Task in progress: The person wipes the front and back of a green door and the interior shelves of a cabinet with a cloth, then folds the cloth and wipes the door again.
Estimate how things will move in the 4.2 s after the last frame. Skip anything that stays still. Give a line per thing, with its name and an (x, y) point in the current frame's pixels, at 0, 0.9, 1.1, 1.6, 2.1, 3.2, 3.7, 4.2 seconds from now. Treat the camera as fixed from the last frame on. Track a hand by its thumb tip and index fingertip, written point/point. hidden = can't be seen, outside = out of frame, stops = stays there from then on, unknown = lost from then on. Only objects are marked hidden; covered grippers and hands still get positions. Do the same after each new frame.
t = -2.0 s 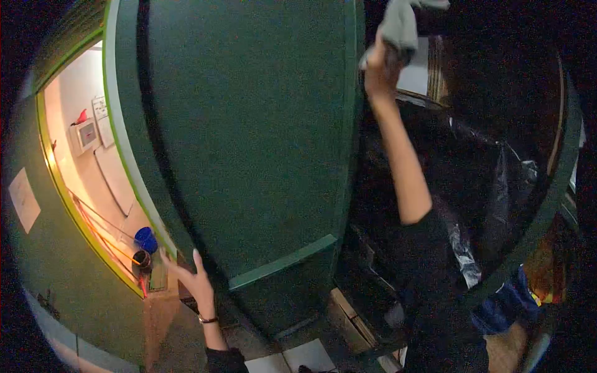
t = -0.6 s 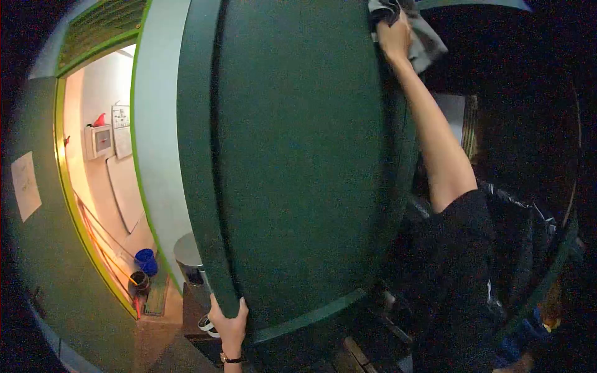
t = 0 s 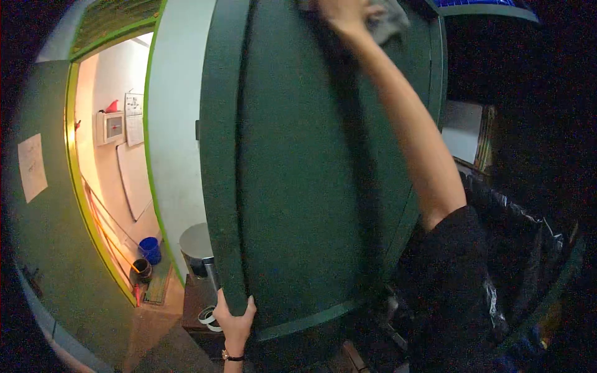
grey cloth: (382, 21) (389, 34) (302, 77) (419, 49) (348, 77) outside (328, 6) (196, 64)
dark green cabinet door: (312, 186) (310, 192) (309, 196) (308, 194) (309, 190) (314, 184) (312, 197) (310, 210)
right hand: outside (336, 9)/outside (283, 101)/(283, 51) (388, 28)/(415, 19) (350, 97)/(340, 75) outside unknown

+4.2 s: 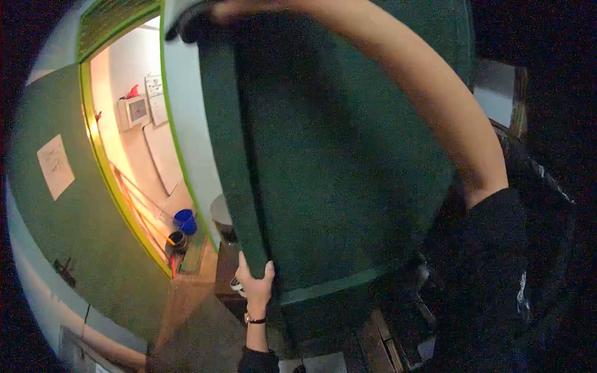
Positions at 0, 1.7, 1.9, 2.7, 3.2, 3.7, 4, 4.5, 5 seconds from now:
grey cloth: (191, 23) hidden (286, 63) (282, 298) (383, 270) (308, 296) (355, 279) (327, 289) (384, 266)
dark green cabinet door: (336, 163) hidden (326, 180) (333, 174) (334, 190) (332, 194) (335, 196) (335, 193) (336, 187)

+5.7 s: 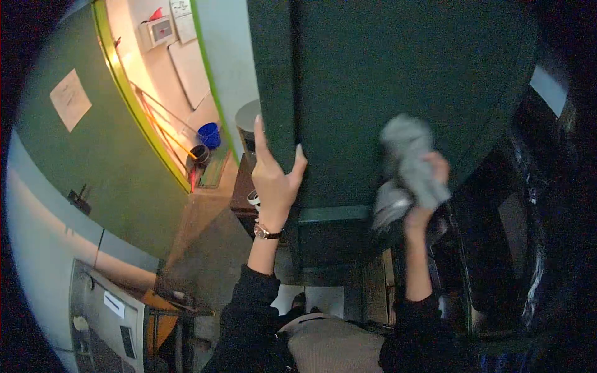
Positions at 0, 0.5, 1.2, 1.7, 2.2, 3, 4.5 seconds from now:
grey cloth: (410, 168) (378, 130) (415, 27) (367, 103) (354, 154) (336, 208) hidden
dark green cabinet door: (378, 103) (376, 100) (381, 103) (387, 90) (386, 93) (385, 98) (396, 46)
right hand: (414, 174)/(425, 155) (348, 173)/(346, 139) (371, 34)/outside (364, 138)/(339, 121) unknown

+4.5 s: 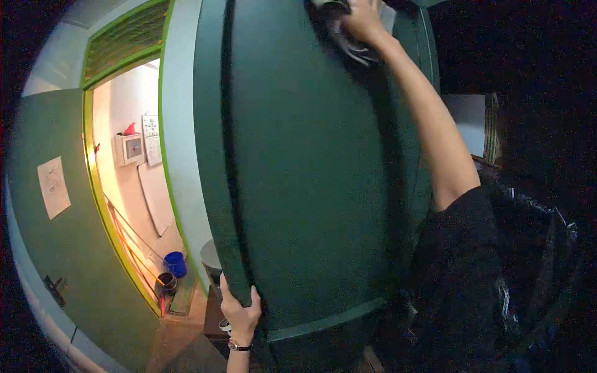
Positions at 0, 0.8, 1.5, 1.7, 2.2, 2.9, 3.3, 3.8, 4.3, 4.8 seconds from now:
grey cloth: (353, 28) (403, 64) (392, 229) (385, 259) (377, 290) (334, 318) (371, 310) (293, 341) (403, 215) (319, 139)
dark green cabinet door: (312, 191) (308, 194) (310, 200) (310, 198) (314, 203) (311, 214) (313, 214) (311, 218) (309, 225) (311, 227)
left hand: (251, 288)/(221, 272) (253, 285)/(222, 268) (255, 283)/(225, 267) (255, 283)/(226, 267) (256, 281)/(227, 269) (259, 278)/(229, 266) (260, 280)/(230, 268) (256, 280)/(226, 268) stops
right hand: (329, 6)/outside (395, 56)/(407, 25) (390, 234)/(394, 218) (380, 267)/(385, 251) (367, 306)/(382, 284) (334, 326)/(336, 312) (352, 319)/(362, 299) (284, 348)/(283, 324) (403, 226)/(396, 217) (252, 101)/(267, 56)

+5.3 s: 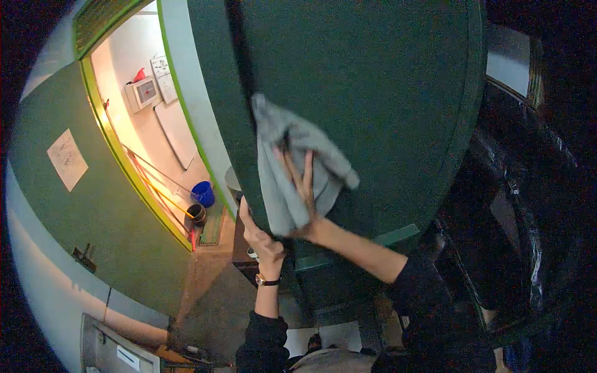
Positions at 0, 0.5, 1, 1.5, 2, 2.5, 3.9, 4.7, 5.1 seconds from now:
grey cloth: (298, 166) (296, 246) outside outside hidden hidden (456, 5) (427, 212) (521, 30)
dark green cabinet door: (345, 135) (348, 121) (350, 92) (337, 100) (341, 96) (342, 99) (341, 120) stops
left hand: (264, 230)/(242, 195) (250, 219)/(243, 197) (252, 225)/(236, 202) (264, 222)/(238, 201) (266, 221)/(238, 199) (265, 225)/(238, 206) (272, 222)/(239, 203) (275, 217)/(243, 200) (274, 216)/(241, 200)
right hand: (261, 212)/(268, 162) (287, 257)/(277, 243) unknown

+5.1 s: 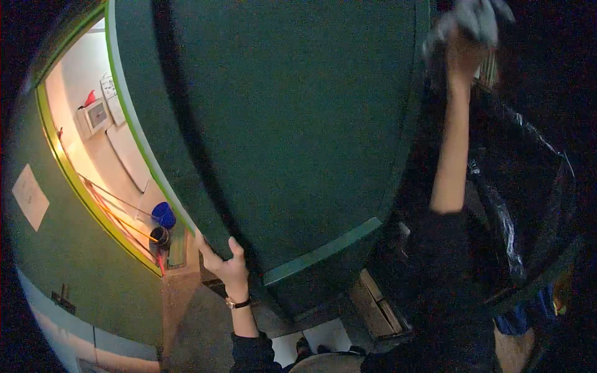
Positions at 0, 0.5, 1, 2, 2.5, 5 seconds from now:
grey cloth: (471, 23) (408, 45) (385, 190) (352, 245) (273, 292) outside
dark green cabinet door: (285, 131) (274, 131) (279, 139) (288, 167) (284, 167) (280, 111)
left hand: (230, 237)/(197, 226) (228, 237)/(195, 228) (229, 237)/(195, 227) (228, 236)/(194, 222) (226, 230)/(195, 216) (191, 260)/(211, 248)
right hand: (448, 28)/(466, 17) (401, 44)/(424, 20) (378, 201)/(389, 182) (348, 254)/(357, 232) (271, 299)/(271, 270) unknown

